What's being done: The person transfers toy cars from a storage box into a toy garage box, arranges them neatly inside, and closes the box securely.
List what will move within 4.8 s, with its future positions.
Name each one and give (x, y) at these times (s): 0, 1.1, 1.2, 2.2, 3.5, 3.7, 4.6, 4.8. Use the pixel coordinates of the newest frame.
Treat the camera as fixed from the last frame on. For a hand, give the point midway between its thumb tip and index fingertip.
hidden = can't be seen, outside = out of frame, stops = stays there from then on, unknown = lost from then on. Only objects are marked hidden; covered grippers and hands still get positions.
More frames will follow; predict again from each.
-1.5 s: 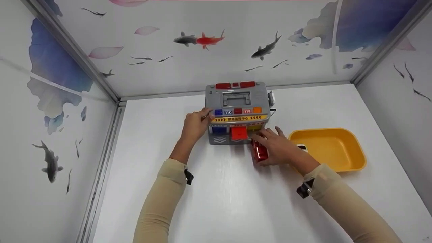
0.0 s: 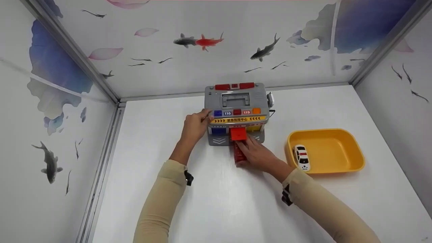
red toy car: (240, 153) (238, 150) (238, 149) (235, 145) (237, 143) (237, 143) hidden hidden

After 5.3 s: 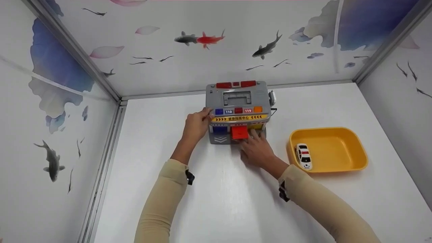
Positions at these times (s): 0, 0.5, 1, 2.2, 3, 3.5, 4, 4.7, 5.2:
right hand: (243, 148) (243, 144) (245, 146) (242, 126) (243, 119) stops

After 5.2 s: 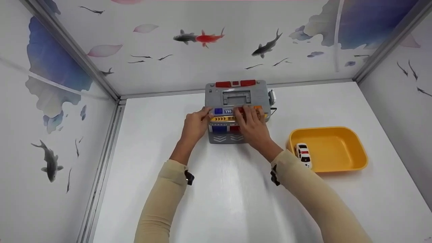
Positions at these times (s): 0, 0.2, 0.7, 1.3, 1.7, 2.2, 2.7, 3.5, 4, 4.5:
right hand: (240, 118) (238, 119) (235, 121) (225, 127) (226, 126) (228, 128) (227, 129) (229, 135) (258, 140) (285, 145)

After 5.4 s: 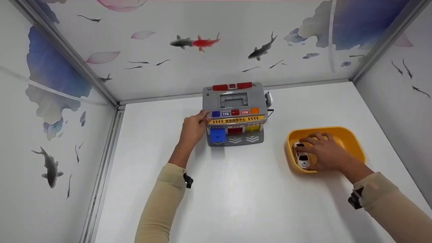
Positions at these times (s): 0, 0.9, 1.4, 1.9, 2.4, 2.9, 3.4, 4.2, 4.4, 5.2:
white toy police car: (302, 155) (303, 150) (299, 147) (295, 146) (286, 147) (276, 148) (268, 150) (251, 155) (248, 155) (234, 156)
right hand: (302, 159) (300, 154) (296, 151) (292, 150) (283, 150) (274, 152) (266, 154) (250, 158) (246, 158) (232, 160)

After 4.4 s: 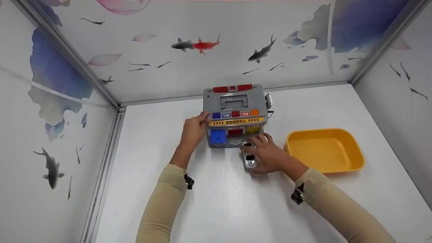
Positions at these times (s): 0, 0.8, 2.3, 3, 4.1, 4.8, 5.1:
white toy police car: (248, 156) (234, 157) (221, 155) (220, 152) (219, 148) stops
right hand: (247, 160) (232, 162) (222, 159) (221, 157) (225, 153) stops

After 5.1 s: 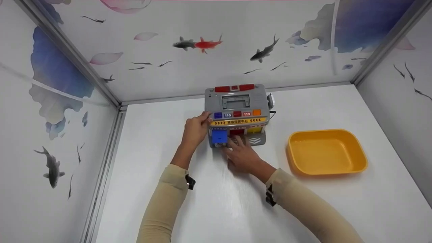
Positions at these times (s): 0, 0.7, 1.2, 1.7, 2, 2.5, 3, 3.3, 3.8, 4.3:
right hand: (227, 155) (229, 153) (231, 151) (232, 140) (227, 134) (225, 129) (226, 126) stops

